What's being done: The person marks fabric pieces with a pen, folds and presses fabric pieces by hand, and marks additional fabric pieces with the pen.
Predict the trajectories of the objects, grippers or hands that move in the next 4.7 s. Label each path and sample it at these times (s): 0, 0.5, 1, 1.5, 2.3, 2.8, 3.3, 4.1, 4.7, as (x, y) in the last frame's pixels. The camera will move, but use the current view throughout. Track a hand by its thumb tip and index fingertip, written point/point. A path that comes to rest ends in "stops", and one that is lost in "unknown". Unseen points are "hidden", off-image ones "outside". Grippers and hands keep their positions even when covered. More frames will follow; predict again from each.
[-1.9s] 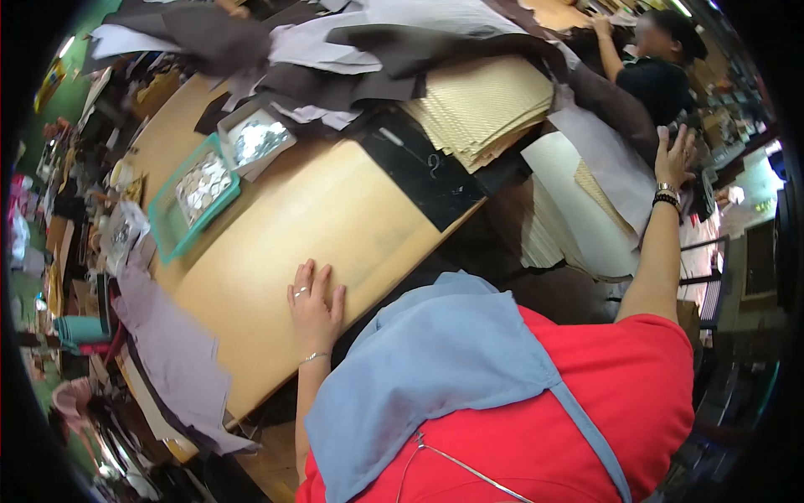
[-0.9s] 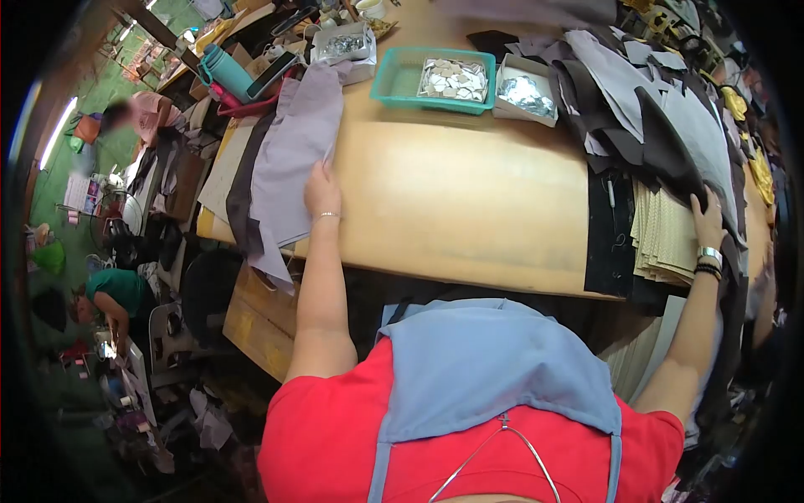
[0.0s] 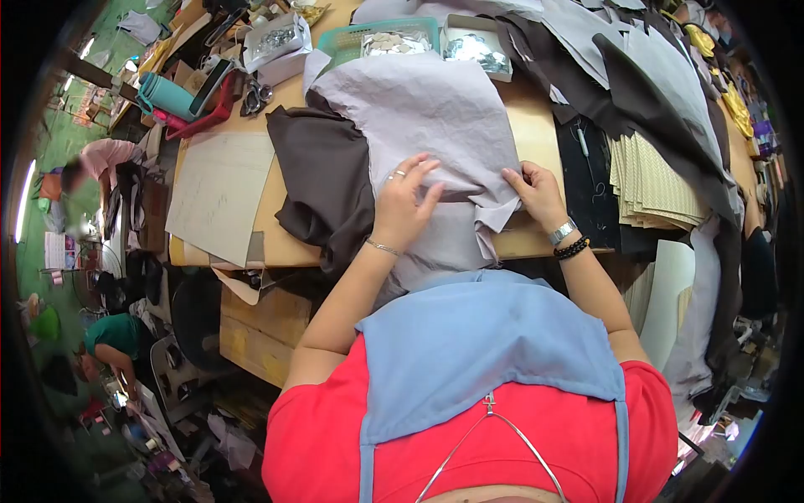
dark brown fabric piece with lavender lining: (396, 170) (388, 168) (397, 165) (308, 179) (301, 200) (364, 198) (401, 183) (395, 179) (349, 168)
left hand: (445, 187)/(437, 165) (431, 168)/(435, 164) (393, 191)/(356, 158) (254, 149)/(258, 144) (367, 164)/(356, 155) (374, 153)/(377, 139) (385, 164)/(367, 140) (387, 212)/(383, 189) (375, 195)/(365, 164)
right hand: (501, 175)/(504, 180) (448, 225)/(457, 217) (503, 135)/(495, 134) (428, 277)/(424, 275) (446, 202)/(443, 193) (444, 185)/(439, 181) (499, 149)/(508, 123) (444, 87)/(448, 66) (486, 176)/(485, 164)

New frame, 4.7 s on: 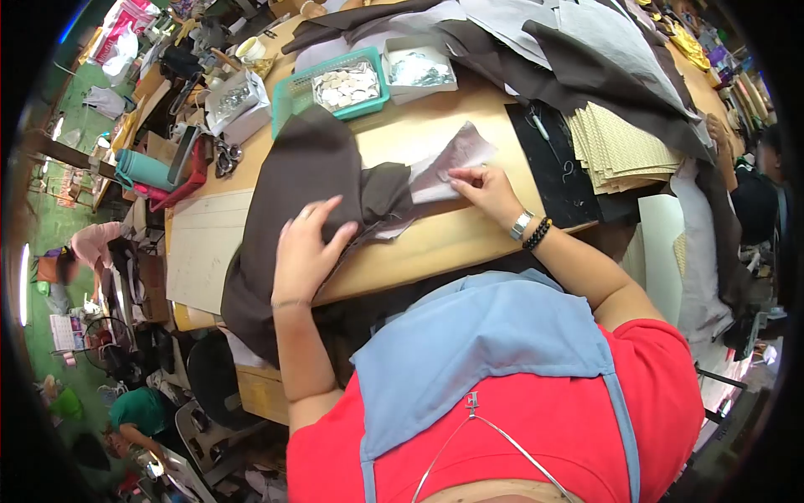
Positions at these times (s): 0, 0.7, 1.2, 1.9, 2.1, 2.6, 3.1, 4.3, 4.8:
dark brown fabric piece with lavender lining: (324, 207) (344, 199) (347, 194) (359, 197) (363, 203) (372, 213) (376, 213) (367, 227) (367, 227)
gray marking pen: (541, 130) (541, 130) (541, 130) (541, 130) (541, 130) (541, 130) (541, 130) (475, 187) (469, 196)
left hand: (350, 228)/(336, 201) (406, 146)/(397, 146) (410, 132)/(403, 135) (435, 191)/(430, 183) (429, 183)/(427, 178) (450, 215)/(438, 187) (440, 221)/(429, 217) (451, 229)/(429, 196) (449, 229)/(428, 194)
right hand: (453, 185)/(451, 174) (469, 166)/(465, 154) (422, 170)/(427, 135) (451, 192)/(458, 150) (445, 216)/(446, 163) (458, 252)/(449, 233) (481, 191)/(485, 164) (462, 199)/(462, 192) (458, 207)/(456, 200)

